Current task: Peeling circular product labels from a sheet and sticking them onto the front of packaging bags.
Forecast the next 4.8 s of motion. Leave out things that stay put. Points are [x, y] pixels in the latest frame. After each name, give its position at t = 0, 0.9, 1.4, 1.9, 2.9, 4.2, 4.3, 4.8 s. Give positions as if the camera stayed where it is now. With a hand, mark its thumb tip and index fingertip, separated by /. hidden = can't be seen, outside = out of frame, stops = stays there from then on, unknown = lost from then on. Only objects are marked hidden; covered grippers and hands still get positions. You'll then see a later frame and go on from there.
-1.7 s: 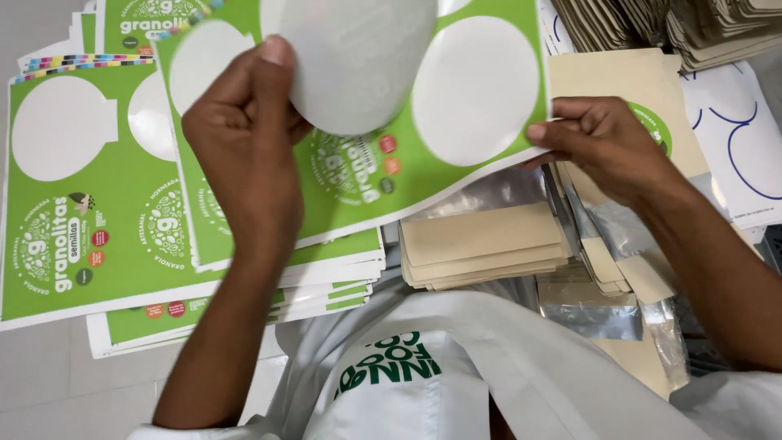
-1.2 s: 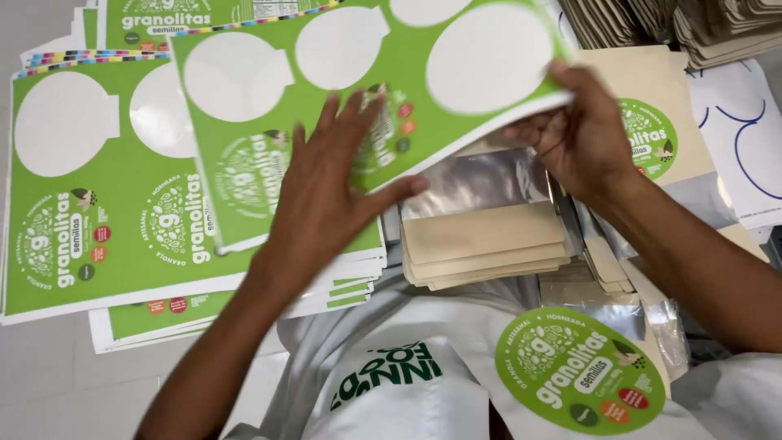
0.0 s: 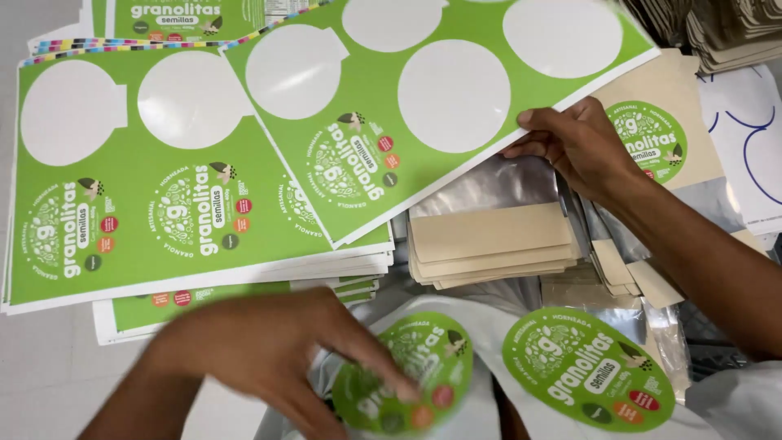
green label sheet: [422, 95] outside outside hidden hidden hidden hidden hidden
round green granolitas label: [403, 374] [389, 368] [389, 368] [389, 368] [389, 368] [470, 120] [473, 111] [477, 87]
round green granolitas label: [351, 161] [391, 10] outside [471, 38] [458, 109] [231, 87] stops
kraft bag with window: [483, 189] [483, 189] [483, 189] [483, 189] [470, 141] [240, 113] stops
left hand: [364, 402]/[400, 355] [342, 5]/outside outside [416, 123]/[372, 32] [410, 75]/[388, 31] [367, 139]/[411, 183] [428, 119]/[407, 141] [436, 86]/[410, 102]
right hand: [522, 115]/[521, 134] [469, 27]/[468, 15] outside [497, 53]/[490, 48] [459, 125]/[464, 72] [517, 95]/[522, 104] [516, 85]/[522, 93] [514, 87]/[529, 25]

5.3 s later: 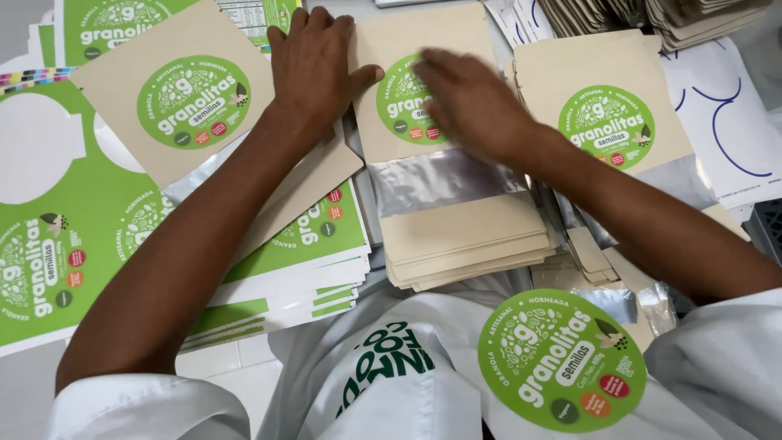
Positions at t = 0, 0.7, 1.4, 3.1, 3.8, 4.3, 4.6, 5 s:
green label sheet: [116, 202] [116, 202] [116, 202] [116, 202] [116, 202] [173, 185] [206, 149] [246, 166]
round green granolitas label: [562, 361] [575, 359] [465, 98] [240, 93] outside [585, 131] stops
round green granolitas label: [422, 99] [341, 107] [231, 117] [197, 139] hidden hidden hidden hidden
round green granolitas label: [318, 218] [318, 218] [318, 218] [318, 218] [318, 218] [302, 193] [345, 165] [377, 128]
round green granolitas label: [144, 226] [144, 226] [144, 226] [144, 226] [144, 226] [198, 224] [219, 204] [272, 197]
round green granolitas label: [40, 264] [40, 264] [40, 264] [40, 264] [40, 264] [54, 262] [101, 255] [162, 246]
kraft bag with window: [440, 128] [358, 132] [240, 138] [214, 181] hidden hidden hidden hidden
kraft bag with window: hidden [442, 125] [442, 125] [273, 117] [542, 70] [595, 160] stops
right hand: [429, 111]/[413, 66] [542, 297]/[549, 309] [502, 67]/[510, 78] [341, 61]/[344, 56] outside [611, 76]/[632, 35] [422, 163]/[407, 163] [413, 133]/[402, 144]

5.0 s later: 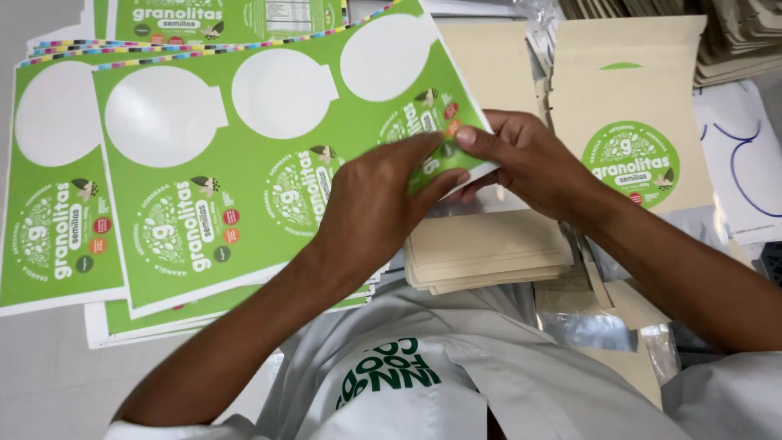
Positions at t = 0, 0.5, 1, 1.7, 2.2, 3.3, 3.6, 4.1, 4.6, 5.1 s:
green label sheet: [287, 159] [299, 143] [322, 113] [388, 102] [375, 89] [473, 23] outside outside stops
round green granolitas label: [418, 134] [429, 136] [441, 91] [554, 374] stops
round green granolitas label: [305, 191] [316, 187] [359, 137] [376, 131] [245, 112] [402, 351] stops
round green granolitas label: [186, 226] [197, 203] [250, 200] [277, 177] [306, 184] [364, 85] [254, 0] [147, 15] [280, 38] [299, 51]
kraft bag with window: [638, 196] [638, 196] [638, 196] [638, 196] [638, 196] [638, 196] [638, 196] [638, 196] [659, 245] [643, 184]
left hand: [460, 177]/[441, 134] [442, 179]/[443, 159] [394, 176]/[423, 166] [396, 155]/[398, 140] [209, 133]/[217, 127] [349, 92]/[364, 83] outside/[214, 31] [83, 20]/[96, 7] [236, 40]/[249, 46] [262, 64]/[265, 72]
right hand: [453, 144]/[437, 152] [464, 170]/[440, 159] [525, 113]/[511, 113] [426, 155]/[414, 144] [477, 136]/[465, 149] [415, 101]/[393, 90] outside/[446, 12] outside [569, 95]/[562, 64] outside/[695, 429]

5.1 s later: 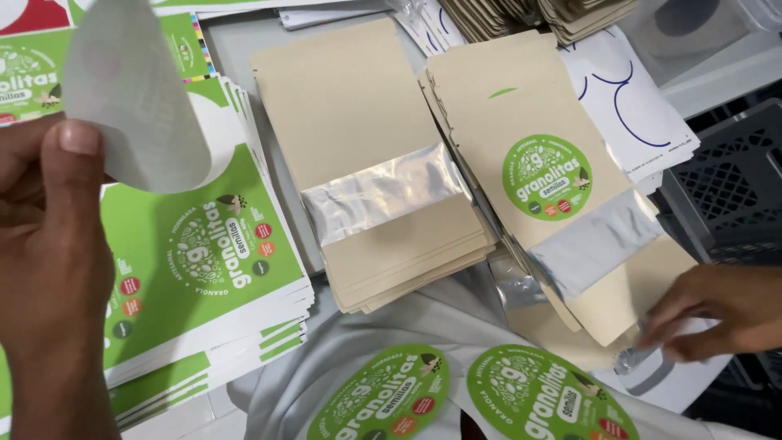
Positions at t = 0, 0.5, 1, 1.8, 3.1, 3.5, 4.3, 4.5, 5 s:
round green granolitas label: [379, 396] [379, 396] [379, 396] [379, 396] [352, 378] [302, 201] [343, 129] stops
round green granolitas label: [134, 98] [345, 112] [360, 85] [353, 114] [507, 119] stops
kraft bag with window: [364, 153] [364, 153] [364, 153] [367, 145] [532, 144] stops
left hand: [73, 127]/[91, 132] [299, 178]/[291, 153] [279, 105]/[282, 109] [311, 117]/[256, 85] [362, 325]/[360, 333] [322, 133]/[324, 115] [318, 136]/[298, 143] [299, 110]/[256, 62] [276, 80]/[262, 52]
right hand: [667, 352]/[637, 351] [517, 86]/[464, 153] [400, 75]/[413, 83] [391, 117]/[396, 68] [582, 125]/[603, 92] [384, 167]/[386, 165] [378, 124]/[403, 118] [379, 122]/[388, 104] [382, 209]/[354, 156]

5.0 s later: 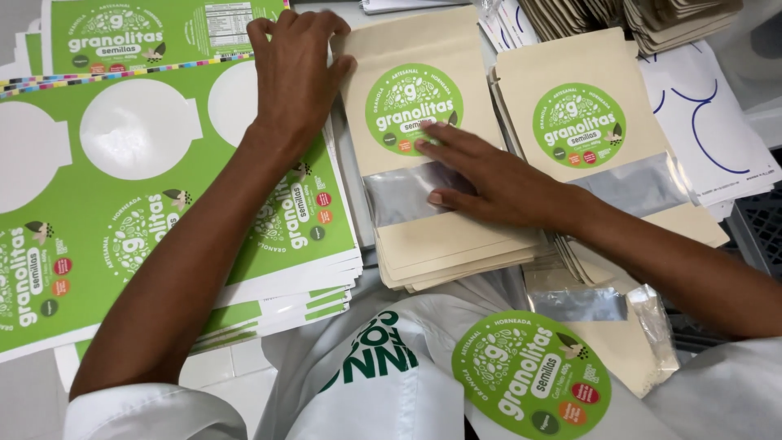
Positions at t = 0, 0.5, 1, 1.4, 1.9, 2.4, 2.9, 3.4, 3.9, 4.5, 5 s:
green label sheet: [153, 193] [153, 193] [153, 193] [153, 193] [153, 193] [153, 193] [153, 193] [156, 188] [246, 157] [296, 147] [341, 131]
round green granolitas label: [532, 375] [532, 375] [563, 297] [420, 110] [419, 112] [410, 126] [413, 74] [567, 147] stops
round green granolitas label: [414, 109] [538, 50] [589, 129] [589, 129] [589, 129] [589, 129] [589, 129] hidden hidden hidden hidden
round green granolitas label: [291, 208] [291, 208] [291, 208] [291, 208] [291, 208] [291, 208] [291, 208] [281, 212] [369, 149] [336, 91] [529, 360]
round green granolitas label: [147, 235] [147, 235] [147, 235] [147, 235] [147, 235] [147, 235] [147, 235] [182, 239] [274, 205] [300, 188] [370, 162]
round green granolitas label: [29, 271] [29, 271] [29, 271] [29, 271] [29, 271] [29, 271] [29, 271] [22, 281] [123, 234] [167, 229] [247, 214]
kraft bag with window: [430, 137] [552, 97] [612, 160] [602, 161] [602, 161] [602, 161] [602, 161] hidden hidden hidden hidden
kraft bag with window: hidden [426, 141] [426, 141] [426, 141] [426, 141] [428, 143] [421, 122] [573, 170] stops
left hand: [351, 60]/[343, 32] [505, 234]/[503, 202] [508, 236]/[518, 232] [417, 120]/[373, 35] [385, 125]/[367, 140] [367, 97]/[347, 67] [321, 18]/[301, 26] [275, 89]/[249, 40] unknown
right hand: [435, 198]/[415, 142] [625, 76]/[629, 60] [628, 107]/[624, 97] [475, 112]/[479, 120] [458, 128]/[475, 131] [414, 150]/[409, 98] [499, 108]/[526, 87] [662, 129]/[693, 96] [428, 174]/[417, 185] [478, 152]/[461, 149] [499, 113]/[486, 106]

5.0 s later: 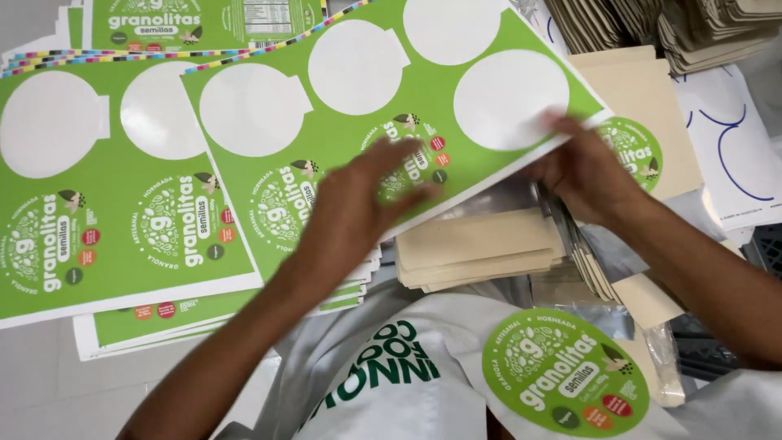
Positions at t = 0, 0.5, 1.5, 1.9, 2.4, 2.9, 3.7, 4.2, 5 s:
green label sheet: [379, 128] [405, 122] [378, 98] [376, 11] outside outside hidden hidden hidden
round green granolitas label: [403, 161] [410, 157] [407, 366] [407, 366] [407, 366] [407, 366] [407, 366] [407, 366] [384, 293]
round green granolitas label: [287, 202] [291, 212] [340, 168] [311, 25] outside [459, 85] [444, 112] [440, 113] [603, 138]
kraft bag with window: [474, 232] [474, 232] [474, 232] [474, 232] [474, 232] [474, 232] [454, 141] [450, 138] [626, 176]
left hand: [451, 224]/[438, 165] [410, 167]/[418, 160] [386, 195]/[374, 165] [262, 31]/[280, 45] [178, 4]/[197, 9] [411, 100]/[375, 90] [401, 98]/[376, 53] [383, 62]/[380, 34] [373, 249]/[380, 238]
right hand: [535, 124]/[519, 116] [464, 185]/[443, 167] [404, 180]/[396, 162] [435, 49]/[433, 58] outside [489, 90]/[481, 83] [474, 132]/[492, 89] [436, 192]/[428, 131] [673, 133]/[694, 108]

